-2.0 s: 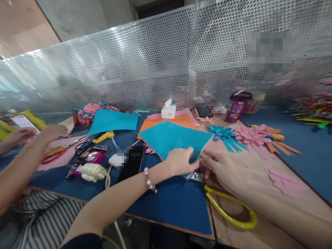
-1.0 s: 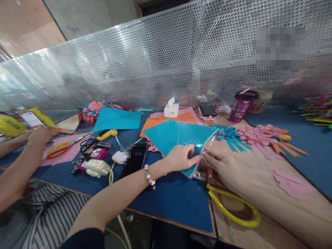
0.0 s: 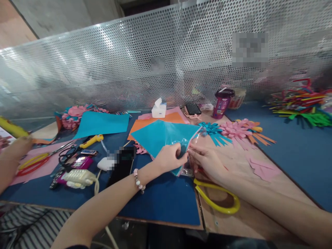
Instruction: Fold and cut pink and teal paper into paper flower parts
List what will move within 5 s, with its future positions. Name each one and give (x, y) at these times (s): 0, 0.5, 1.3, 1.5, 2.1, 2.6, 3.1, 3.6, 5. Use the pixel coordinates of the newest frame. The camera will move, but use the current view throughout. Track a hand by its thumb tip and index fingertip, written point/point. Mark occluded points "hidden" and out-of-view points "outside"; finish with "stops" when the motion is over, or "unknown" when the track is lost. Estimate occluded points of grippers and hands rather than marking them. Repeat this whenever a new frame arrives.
right hand: (186, 149)/(181, 145) (187, 149)/(181, 145) (188, 149)/(181, 148) (188, 150)/(182, 147) (188, 150)/(183, 145) (188, 150)/(182, 145) (188, 150)/(182, 146) (188, 150)/(182, 146) (201, 146)/(207, 149)

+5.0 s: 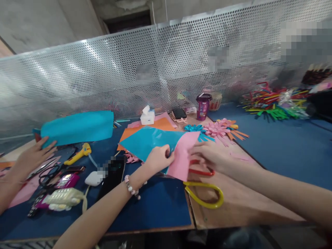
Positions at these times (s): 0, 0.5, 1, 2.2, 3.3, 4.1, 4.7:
pink paper sheet: (183, 155) (130, 143) (78, 131) (78, 131) (78, 131) hidden hidden
left hand: (173, 153)/(166, 157) (174, 157)/(170, 160) (175, 158)/(169, 159) (173, 155)/(170, 155) (173, 156)/(174, 150) (170, 155)/(174, 147) (174, 157)/(175, 147)

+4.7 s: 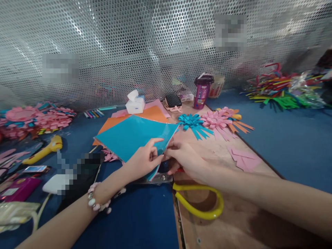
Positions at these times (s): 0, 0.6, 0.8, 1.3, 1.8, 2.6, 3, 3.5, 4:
left hand: (162, 155)/(164, 142) (160, 150)/(163, 141) (161, 153)/(164, 143) (161, 154)/(163, 143) (158, 152)/(161, 138) (160, 154)/(164, 140) (161, 155)/(165, 141) (161, 154)/(165, 140) (153, 146)/(151, 126)
right hand: (163, 153)/(160, 148) (164, 152)/(159, 148) (164, 152)/(158, 148) (165, 152)/(161, 149) (164, 151)/(164, 149) (162, 148)/(165, 153) (163, 149)/(168, 157) (166, 151)/(166, 155) (169, 150)/(163, 142)

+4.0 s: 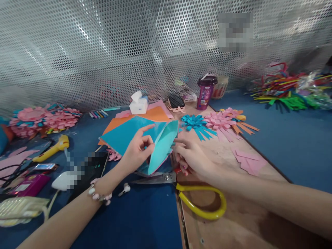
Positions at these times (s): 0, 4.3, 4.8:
teal paper pack in clear plastic sleeve: (137, 138) (121, 128) (125, 127)
orange paper sheets: (152, 115) (160, 107) (166, 117)
left hand: (156, 146)/(155, 127) (130, 122)/(134, 104) (138, 130)/(147, 114)
right hand: (172, 151)/(167, 142) (177, 103)/(176, 99) (179, 117)/(177, 111)

